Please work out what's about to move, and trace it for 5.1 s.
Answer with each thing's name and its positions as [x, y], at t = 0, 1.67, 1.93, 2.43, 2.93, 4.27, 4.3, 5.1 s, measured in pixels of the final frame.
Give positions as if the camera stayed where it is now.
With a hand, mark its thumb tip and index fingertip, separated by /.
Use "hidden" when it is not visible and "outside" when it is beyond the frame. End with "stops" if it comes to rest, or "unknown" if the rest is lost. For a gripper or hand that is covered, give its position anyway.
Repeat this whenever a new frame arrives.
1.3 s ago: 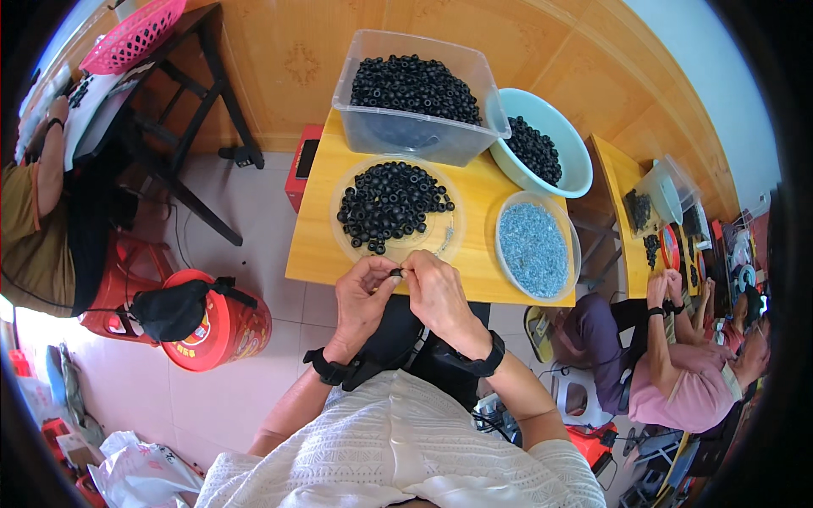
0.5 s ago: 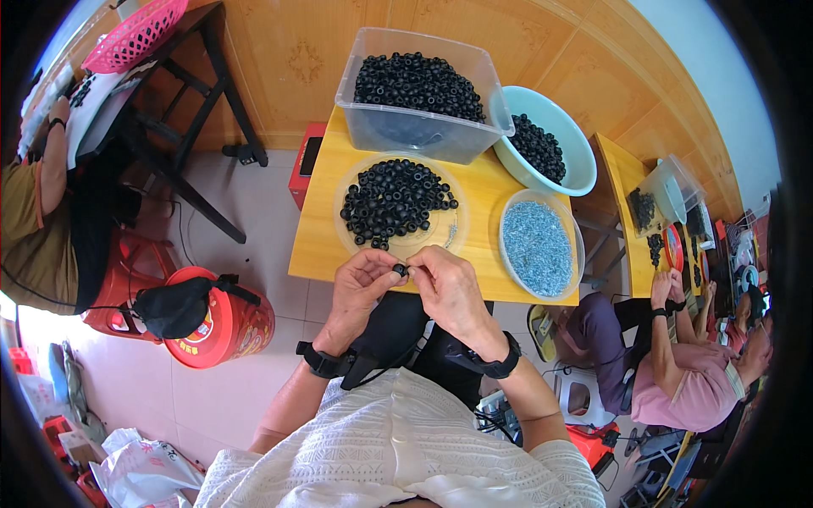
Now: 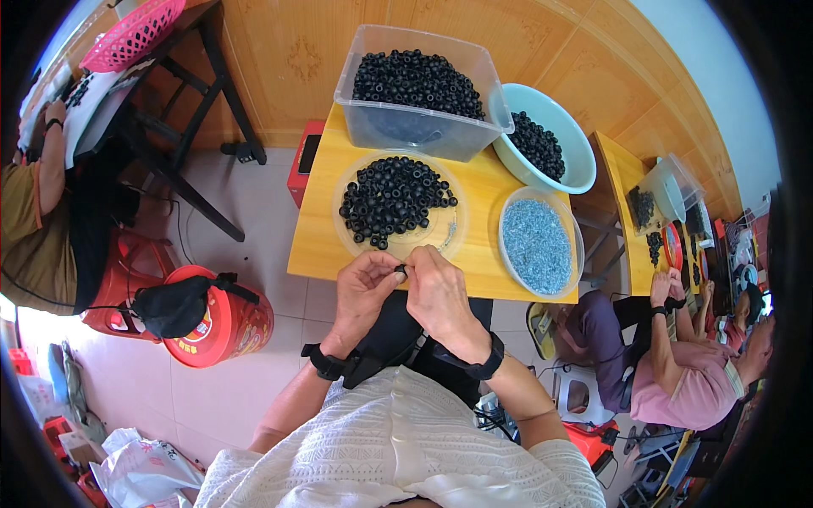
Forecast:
left hand: [400, 275]/[397, 264] [393, 268]/[388, 255] [392, 271]/[388, 257] [392, 269]/[387, 257] [394, 265]/[390, 256] [393, 265]/[403, 269] [393, 264]/[404, 267] [364, 262]/[372, 260]
right hand: [414, 268]/[412, 265] [409, 260]/[407, 259] [407, 260]/[405, 260] [407, 262]/[405, 259] [405, 269]/[401, 259] [404, 275]/[406, 262] [406, 272]/[407, 259] [429, 231]/[428, 221]

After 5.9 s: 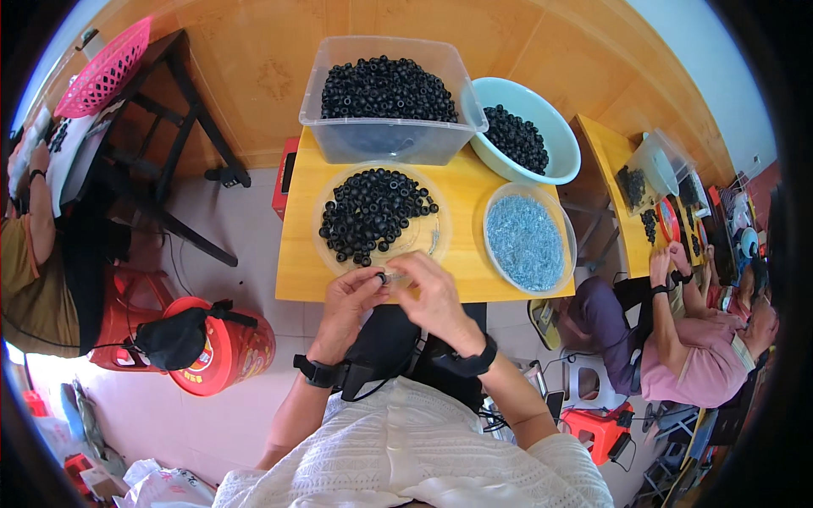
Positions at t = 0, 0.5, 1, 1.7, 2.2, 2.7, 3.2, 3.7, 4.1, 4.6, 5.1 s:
black plastic ring bead: [381, 277] [374, 277] [366, 277] [368, 280] [381, 303] [348, 289] [347, 286] [364, 278] [371, 279] [376, 275] [374, 266]
small black plastic insert: hidden hidden hidden hidden hidden hidden [374, 254] [382, 266] [375, 279] hidden hidden
right hand: [397, 287]/[392, 267] [417, 248]/[420, 238] [416, 242]/[415, 238] [386, 280]/[382, 274] [385, 300]/[390, 299] [382, 257]/[371, 252] [384, 255]/[374, 248] [390, 271]/[381, 262] [386, 276]/[377, 270] [389, 273]/[386, 269] [387, 262]/[388, 264]

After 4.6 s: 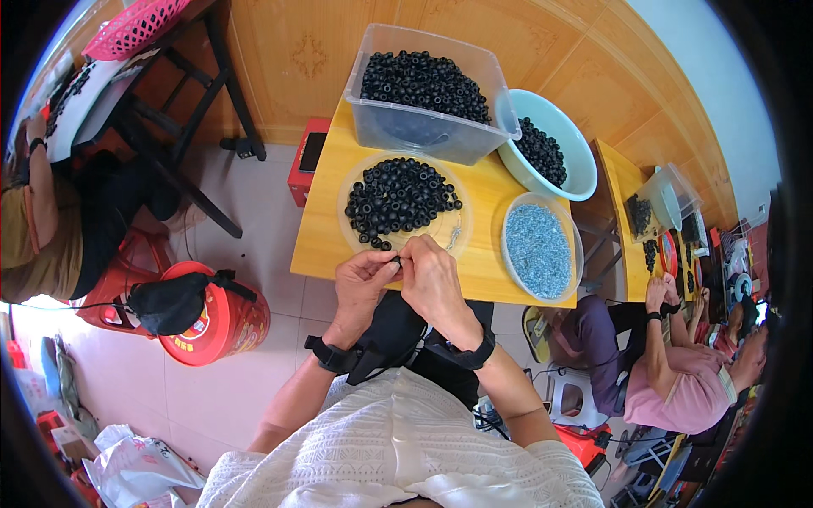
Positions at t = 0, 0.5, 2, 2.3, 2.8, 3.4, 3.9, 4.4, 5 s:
black plastic ring bead: [396, 260] [396, 251] [449, 238] hidden hidden hidden hidden hidden hidden
black plastic ring bead: hidden hidden hidden hidden [421, 220] [391, 265] stops
left hand: [395, 266]/[396, 254] [396, 257]/[394, 247] [409, 262]/[416, 269] [401, 265]/[408, 268] [401, 269]/[409, 268] [387, 268]/[386, 260] stops
right hand: [410, 259]/[408, 255] [409, 249]/[410, 251] [452, 248]/[454, 239] [553, 159]/[560, 144] [423, 225]/[422, 215] [418, 264]/[418, 255] [427, 238]/[429, 231] [424, 240]/[424, 233] [406, 266]/[403, 262]

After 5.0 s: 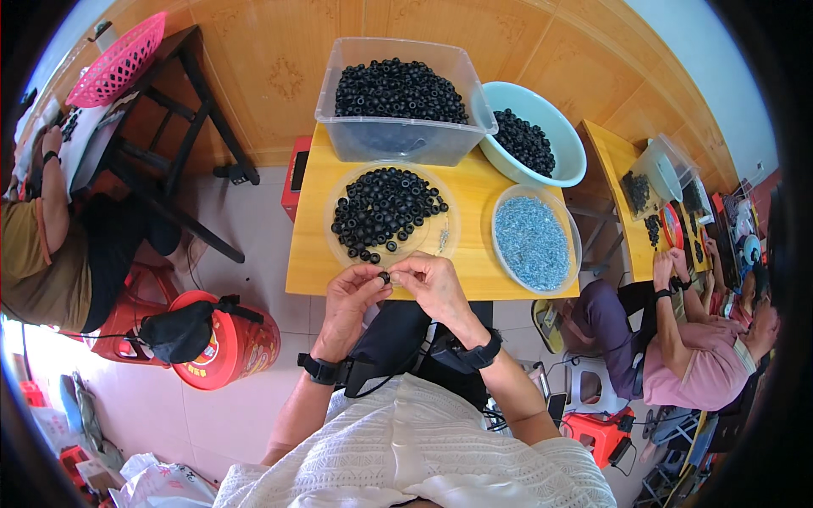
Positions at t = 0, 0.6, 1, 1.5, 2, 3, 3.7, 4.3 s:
black plastic ring bead: [384, 277] [377, 283] [363, 281] [364, 277] [375, 278] [383, 276] stops
small black plastic insert: hidden hidden hidden [393, 250] [401, 270] [387, 276] hidden hidden
left hand: [379, 281]/[379, 269] [370, 286]/[373, 275] [356, 284]/[359, 274] [356, 280]/[359, 268] [367, 281]/[370, 270] [377, 281]/[375, 267] [376, 276]/[376, 262] [385, 280]/[381, 268]
right hand: [396, 275]/[393, 272] [392, 252]/[390, 247] [384, 254]/[381, 252] [401, 257]/[395, 253] [406, 270]/[397, 263] [398, 274]/[392, 265] [393, 275]/[389, 266] [399, 273]/[395, 269]

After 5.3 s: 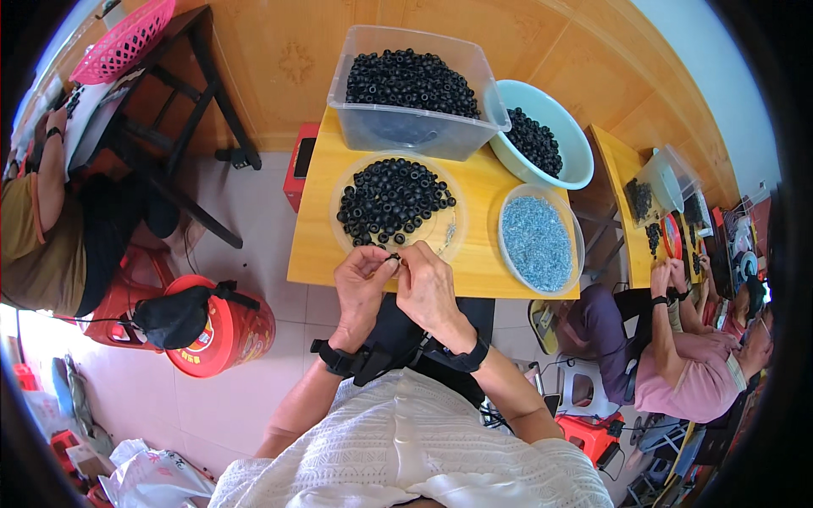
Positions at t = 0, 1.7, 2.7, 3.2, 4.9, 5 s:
black plastic ring bead: [395, 258] [552, 110] hidden hidden hidden hidden
black plastic ring bead: hidden hidden [434, 216] hidden [372, 281] [373, 282]
left hand: [393, 264]/[386, 254] [398, 268]/[405, 269] [397, 270]/[408, 268] [397, 270]/[407, 268] [370, 284]/[370, 274] [370, 285]/[370, 275]
right hand: [407, 266]/[402, 255] [557, 133]/[573, 115] [449, 227]/[440, 215] [424, 226]/[419, 220] [403, 257]/[416, 257] [401, 255]/[415, 255]

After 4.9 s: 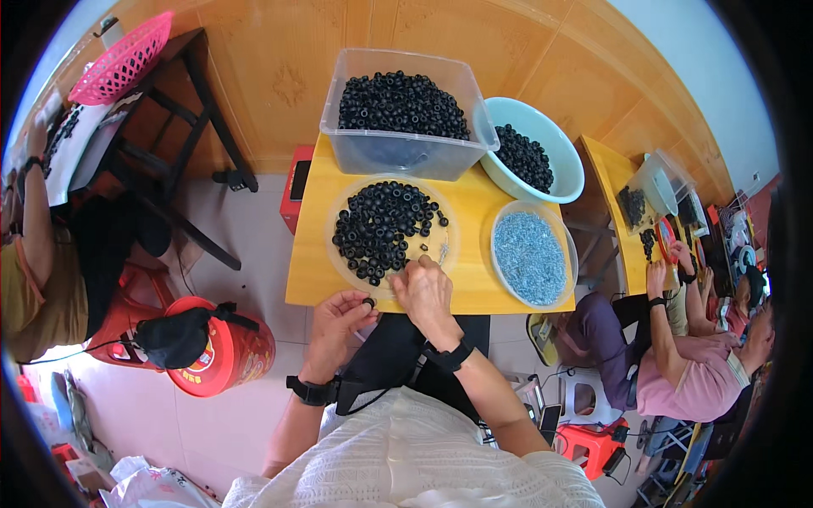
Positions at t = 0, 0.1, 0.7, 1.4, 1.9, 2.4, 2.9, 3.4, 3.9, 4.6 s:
black plastic ring bead: [368, 302] [369, 304] [370, 304] [371, 296] [379, 298] [388, 314] [379, 308] [377, 301] [380, 305] [384, 305]
small black plastic insert: hidden hidden hidden hidden hidden hidden [423, 246] [413, 258] [402, 298] [400, 302]
left hand: [367, 306]/[366, 296] [366, 307]/[366, 297] [367, 308]/[367, 297] [364, 300]/[369, 284] [372, 301]/[376, 287] [379, 315]/[385, 303] [372, 309]/[378, 298] [369, 305]/[376, 290] [375, 307]/[380, 293] [379, 310]/[383, 296]
right hand: [398, 279]/[410, 278] [396, 276]/[410, 276] [401, 278]/[403, 270] [396, 299]/[389, 295] [396, 306]/[390, 299] [393, 313]/[395, 309] [431, 245]/[427, 241] [422, 265]/[414, 256] [408, 298]/[398, 291] [404, 305]/[396, 297]

